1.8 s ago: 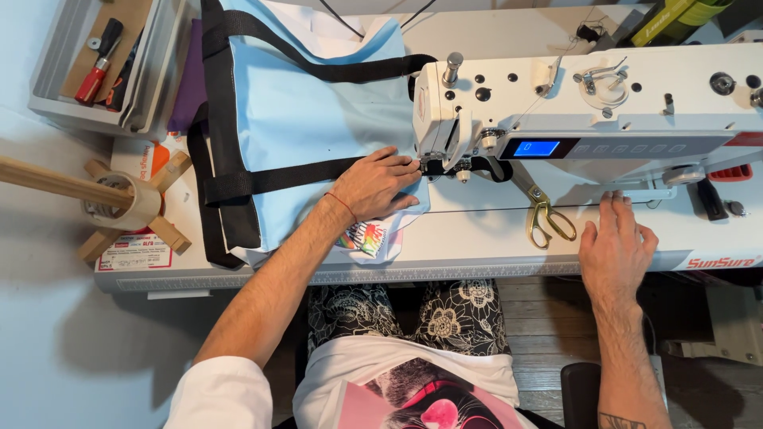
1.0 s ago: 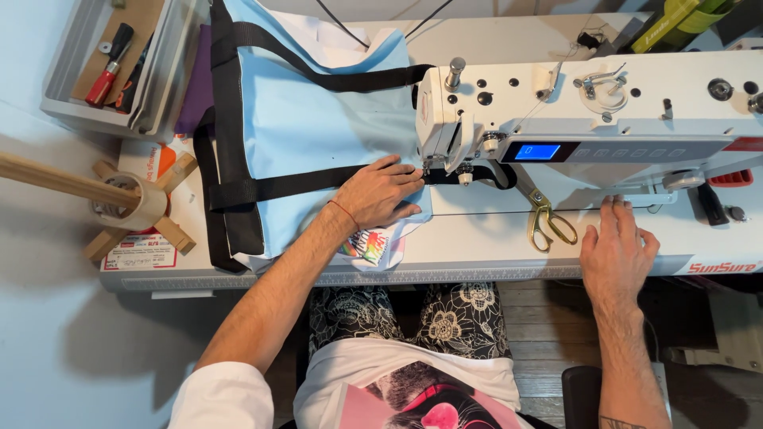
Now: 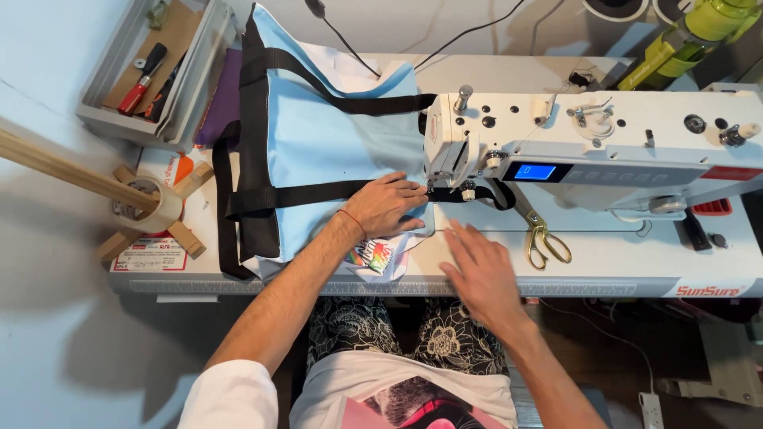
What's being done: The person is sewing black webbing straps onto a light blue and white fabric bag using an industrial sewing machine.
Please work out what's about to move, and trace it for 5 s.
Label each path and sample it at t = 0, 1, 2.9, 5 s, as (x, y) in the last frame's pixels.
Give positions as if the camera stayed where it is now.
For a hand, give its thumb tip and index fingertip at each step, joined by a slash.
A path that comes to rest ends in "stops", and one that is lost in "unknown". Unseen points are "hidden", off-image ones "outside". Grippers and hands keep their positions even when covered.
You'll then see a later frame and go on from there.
left hand: (424, 225)/(424, 197) (425, 222)/(424, 192) (432, 220)/(422, 192) (635, 279)/(662, 225)
right hand: (445, 264)/(452, 233) (416, 252)/(434, 221) unknown

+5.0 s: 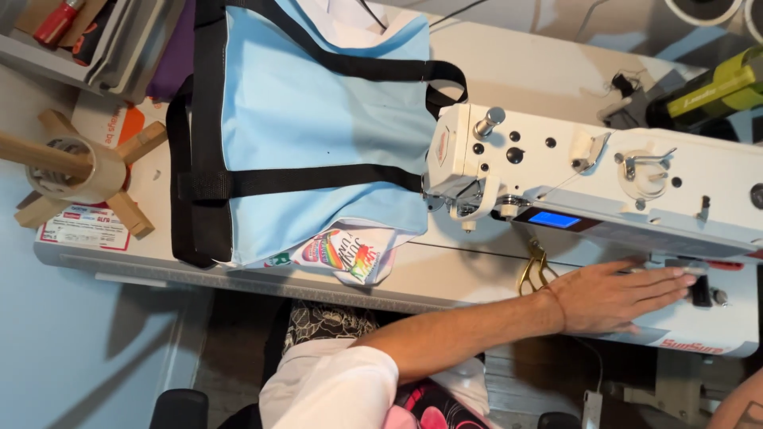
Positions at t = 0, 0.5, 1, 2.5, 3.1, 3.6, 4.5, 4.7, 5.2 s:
light blue tote bag with black straps: (308, 131) (308, 131) (308, 131) (305, 144) (335, 266) (354, 280) (365, 295) stops
left hand: (635, 336)/(685, 287) (600, 345)/(631, 283) (585, 340)/(638, 279) (295, 293)/(285, 278) outside (325, 374)/(324, 353) (431, 240)/(436, 210) (425, 250)/(432, 213) (409, 256)/(432, 213)

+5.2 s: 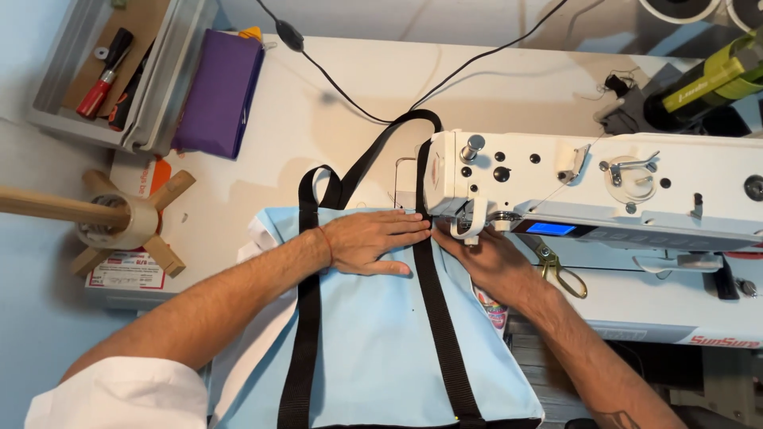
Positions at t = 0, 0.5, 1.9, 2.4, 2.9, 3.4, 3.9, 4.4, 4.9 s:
light blue tote bag with black straps: (376, 319) (371, 321) (375, 322) (375, 324) (376, 322) (376, 322) (392, 300) (390, 291) (380, 314)
right hand: (464, 253)/(437, 232) (465, 261)/(432, 236) (466, 245)/(438, 217) (465, 250)/(435, 226) (479, 228)/(473, 233) (464, 230)/(455, 219) (744, 301)/(746, 300) (748, 280)/(759, 280) (567, 305)/(568, 288)

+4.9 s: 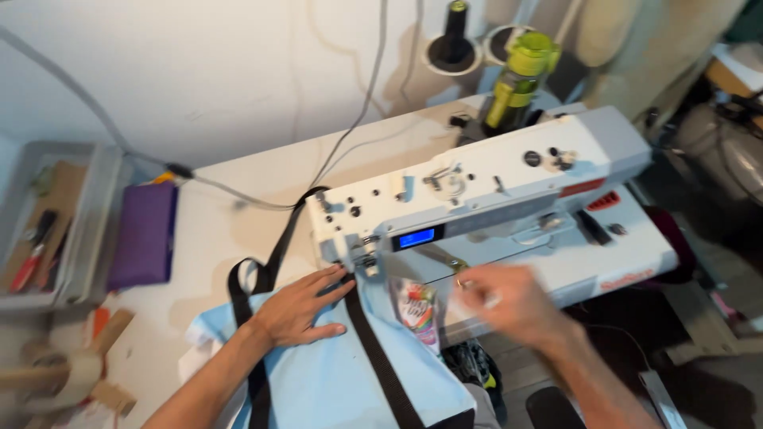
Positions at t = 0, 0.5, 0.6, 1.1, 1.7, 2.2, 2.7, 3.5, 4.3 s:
light blue tote bag with black straps: (328, 363) (328, 374) (328, 373) (325, 373) (329, 369) (323, 369) (322, 368) (320, 362) (299, 373)
left hand: (343, 328)/(348, 280) (345, 331)/(348, 284) (344, 331)/(347, 284) (342, 327)/(350, 278) (344, 324)/(347, 276) (342, 323)/(347, 274) (340, 323)/(347, 274) (338, 317)/(345, 269) outside/(322, 427)
right hand: (464, 295)/(462, 281) (382, 306)/(357, 285) (380, 304)/(355, 284) (374, 303)/(359, 281) (378, 298)/(360, 277) (377, 295)/(358, 274) (376, 295)/(357, 274) (372, 292)/(357, 270) (443, 307)/(443, 281)

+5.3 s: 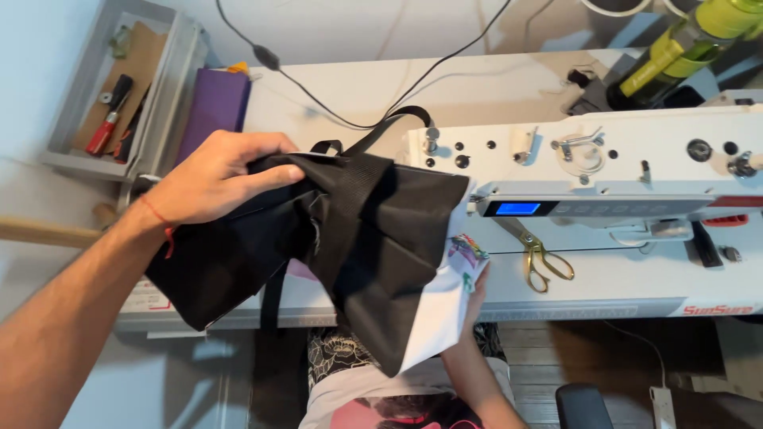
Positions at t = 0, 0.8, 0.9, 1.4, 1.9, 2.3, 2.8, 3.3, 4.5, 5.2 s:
light blue tote bag with black straps: (340, 250) (374, 291) (376, 287) (373, 298) (375, 305) (369, 307) (367, 300) (373, 306) (365, 301) (372, 306)
left hand: (299, 175)/(303, 171) (315, 343)/(333, 306) (323, 339)/(341, 306) (409, 248)/(417, 231) (404, 257)/(416, 231) (395, 264)/(419, 233) (399, 258)/(416, 217) (390, 267)/(413, 223) (401, 251)/(404, 219) (414, 241)/(409, 231)
right hand: (491, 266)/(462, 254) (554, 295)/(503, 285) (523, 300)/(524, 275) (479, 253)/(466, 246) (471, 244)/(479, 240) (467, 244)/(467, 242) (478, 215)/(469, 220) (463, 241)/(466, 233) (428, 275)/(425, 240) (428, 274)/(429, 237)

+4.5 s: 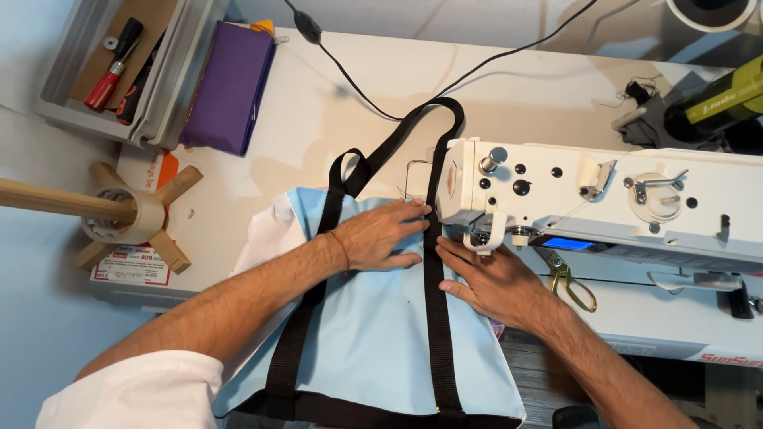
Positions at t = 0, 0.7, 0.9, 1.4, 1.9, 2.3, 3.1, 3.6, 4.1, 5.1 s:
light blue tote bag with black straps: (372, 310) (378, 315) (376, 314) (378, 310) (376, 311) (377, 311) (377, 298) stops
left hand: (416, 261)/(424, 225) (430, 249)/(426, 237) (428, 250)/(425, 240) (418, 251)/(431, 244) (418, 261)/(437, 246) (420, 259)/(437, 243) (424, 250)/(440, 232) (420, 248)/(438, 232) (417, 253)/(437, 233) (415, 254)/(433, 236)
right hand: (444, 292)/(445, 253) (444, 292)/(449, 251) (444, 291)/(451, 249) (445, 289)/(450, 247) (447, 285)/(450, 246) (449, 283)/(451, 245) (453, 272)/(455, 237) (453, 272)/(453, 236) (455, 270)/(456, 240) (450, 269)/(446, 240)

